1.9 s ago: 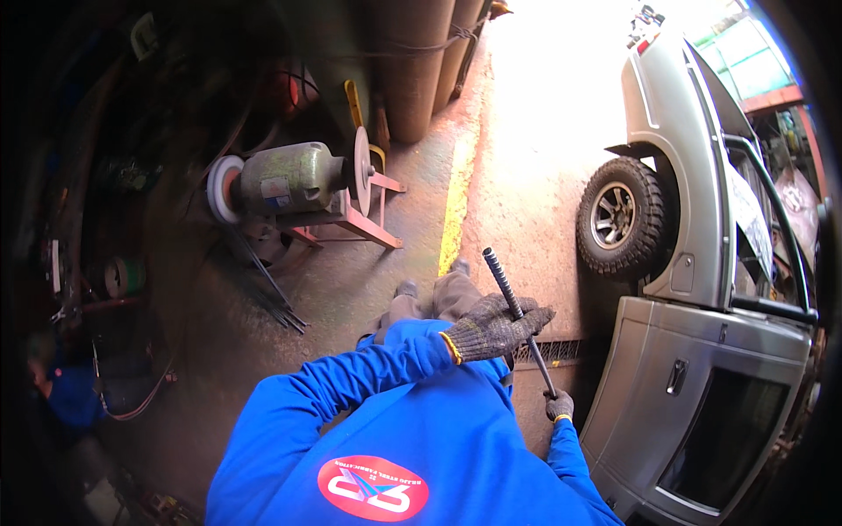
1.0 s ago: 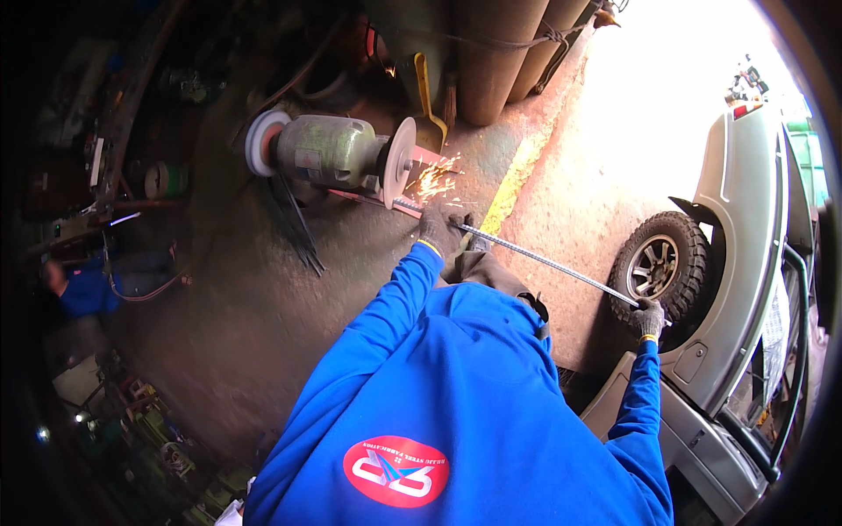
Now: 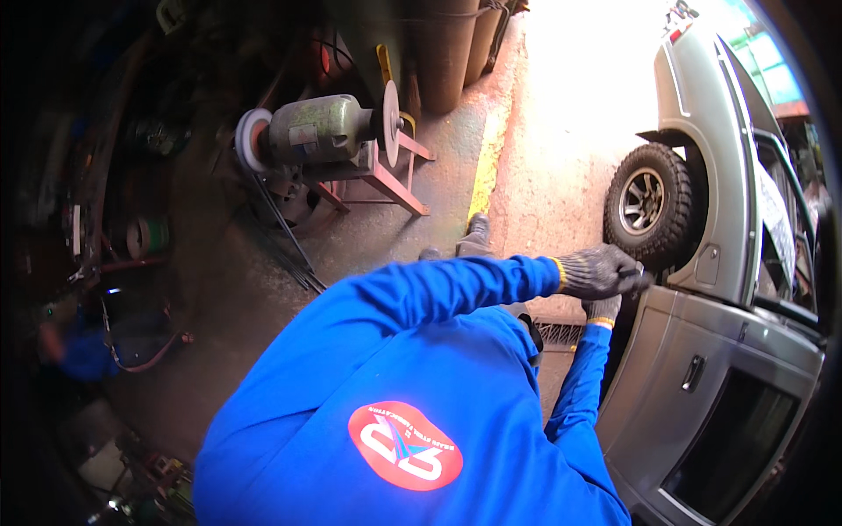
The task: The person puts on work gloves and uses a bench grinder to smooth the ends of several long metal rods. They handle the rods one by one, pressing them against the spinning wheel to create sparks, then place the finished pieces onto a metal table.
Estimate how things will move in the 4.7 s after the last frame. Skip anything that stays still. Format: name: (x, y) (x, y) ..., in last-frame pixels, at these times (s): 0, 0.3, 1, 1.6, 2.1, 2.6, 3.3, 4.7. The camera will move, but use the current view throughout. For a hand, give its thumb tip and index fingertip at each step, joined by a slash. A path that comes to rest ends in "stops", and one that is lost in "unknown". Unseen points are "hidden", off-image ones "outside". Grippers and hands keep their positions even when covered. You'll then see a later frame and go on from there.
long ribbed steel rod: (629, 274) (602, 314) (581, 321) (579, 329) (557, 327) (543, 307) (462, 272) (513, 307)
left hand: (636, 280)/(632, 279) (417, 300)/(413, 291) (403, 446)/(402, 434) (413, 451)/(412, 434) (414, 448)/(414, 439) (383, 415)/(385, 407) (460, 193)/(463, 208) (430, 160)/(420, 175)
right hand: (598, 270)/(606, 272) (604, 270)/(604, 275) (584, 339)/(583, 332) (581, 347)/(580, 339) (566, 357)/(566, 347) (551, 356)/(549, 348) (494, 387)/(493, 386) (558, 364)/(543, 371)

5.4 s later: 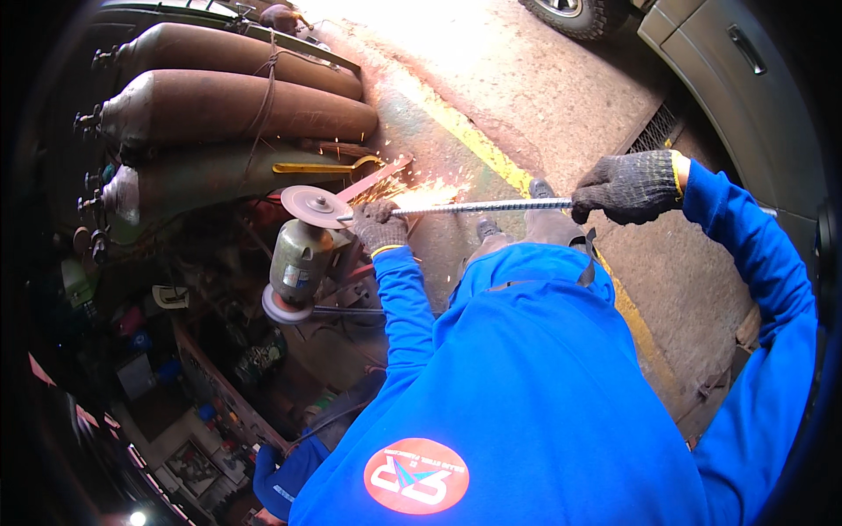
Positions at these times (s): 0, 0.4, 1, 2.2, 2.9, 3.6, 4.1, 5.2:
long ribbed steel rod: (520, 205) (521, 201) (524, 195) (520, 178) (619, 163) (521, 208) (481, 231) (480, 223)
left hand: (355, 200)/(363, 211) (357, 198)/(362, 211) (360, 198)/(366, 213) (376, 183)/(392, 199) (622, 163)/(622, 156) (365, 183)/(394, 207) (377, 197)/(384, 221) (373, 197)/(377, 218)
right hand: (577, 202)/(591, 223) (580, 199)/(587, 211) (577, 198)/(577, 190) (627, 176)/(619, 145) (645, 202)/(643, 196) (699, 240)/(702, 267) (685, 268)/(687, 292) (710, 257)/(714, 280)

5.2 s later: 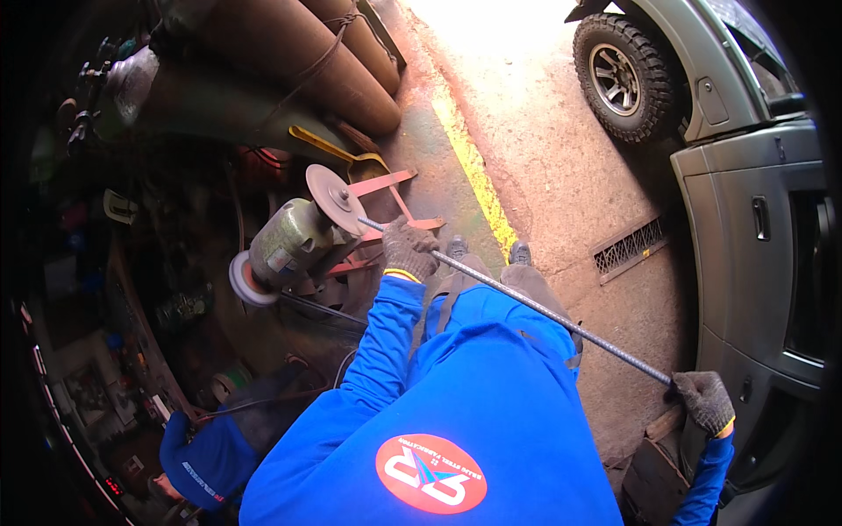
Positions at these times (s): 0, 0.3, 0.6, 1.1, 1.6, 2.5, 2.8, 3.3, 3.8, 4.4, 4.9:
long ribbed steel rod: (516, 296) (511, 290) (528, 242) (539, 209) (502, 181) (504, 172) (502, 168) (501, 165) (536, 138) (523, 140) (510, 178)
left hand: (401, 216)/(399, 240) (382, 212)/(383, 241) (456, 195)/(481, 216) (480, 168)/(499, 201) (403, 187)/(419, 196) (398, 195)/(413, 207) (397, 194)/(412, 208) (396, 191)/(409, 205) (511, 107)/(515, 102) (499, 125)/(505, 89) (406, 135)/(437, 152)
right hand: (677, 381)/(673, 396) (700, 376)/(717, 362) (698, 313)/(699, 300) (640, 244)/(644, 242) (567, 171)/(581, 169) (564, 153)/(565, 148) (563, 147)/(564, 143) (560, 143)/(563, 140) (555, 173)/(557, 176) (564, 184)/(573, 189) (615, 215)/(621, 223)

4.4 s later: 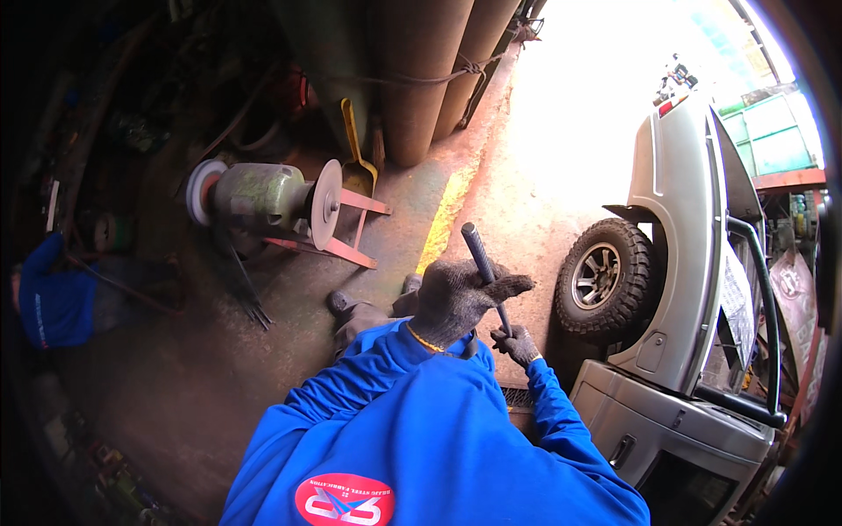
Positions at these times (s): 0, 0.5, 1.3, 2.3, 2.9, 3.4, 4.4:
long ribbed steel rod: (495, 292) (463, 312) (378, 380) (434, 372) (468, 325) (445, 349) (415, 393)
left hand: (495, 291)/(524, 277) (426, 223)/(433, 254) (352, 256)/(356, 267) (435, 345)/(435, 365) (476, 305)/(466, 315) (375, 252)/(381, 268) (347, 256)/(338, 282)
right hand: (492, 334)/(495, 341) (511, 388)/(510, 394) (420, 487)/(411, 483) (486, 454)/(493, 449) (506, 383)/(506, 376) (526, 425)/(519, 432) (482, 480)/(490, 471)

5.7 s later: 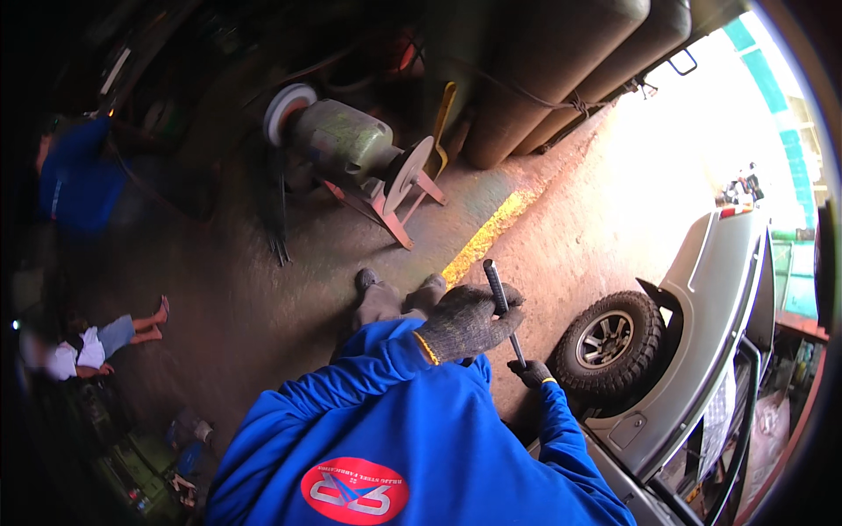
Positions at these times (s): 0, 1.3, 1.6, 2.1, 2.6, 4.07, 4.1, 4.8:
long ribbed steel rod: (507, 320) (271, 267) (218, 253) (140, 218) (106, 206) (94, 246) (93, 246) (117, 227)
left hand: (522, 313)/(516, 302) (279, 416)/(285, 425) (255, 385)/(259, 387) (199, 313)/(207, 315) (173, 279)/(178, 284) (169, 278)/(173, 284) (170, 276)/(174, 282) (179, 298)/(180, 302)
right hand: (512, 365)/(511, 365) (287, 292)/(290, 292) (227, 269)/(225, 276) (139, 212)/(134, 227) (103, 215)/(106, 222) (94, 260)/(93, 269) (94, 261)/(92, 269) (117, 268)/(118, 257)

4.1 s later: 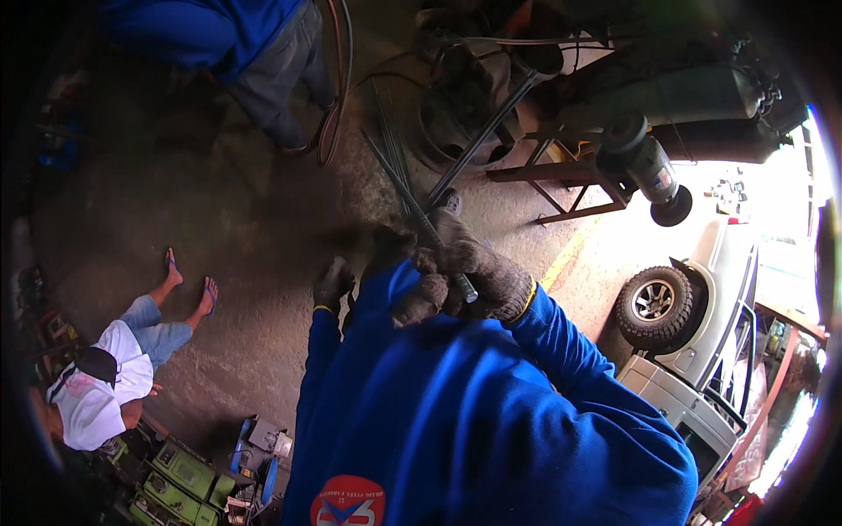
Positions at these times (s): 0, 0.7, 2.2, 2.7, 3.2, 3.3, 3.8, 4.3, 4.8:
long ribbed steel rod: (416, 213) (416, 173) (371, 162) (371, 162) (371, 162) (371, 162) (376, 155) (384, 151) (405, 119)
left hand: (338, 259)/(345, 268) (342, 290)/(341, 295) (393, 270)/(394, 279) (389, 255)/(387, 266) (375, 125)/(369, 132) (382, 124)/(373, 128) (387, 128)/(381, 133) (404, 150)/(394, 153) (366, 173)/(368, 178)
right hand: (446, 255)/(425, 277) (432, 262)/(419, 238) (466, 164)/(469, 168) (527, 87)/(528, 93) (424, 151)/(422, 151) (422, 161)/(420, 161) (435, 164)/(432, 167) (438, 161)/(440, 162) (529, 78)/(538, 81)

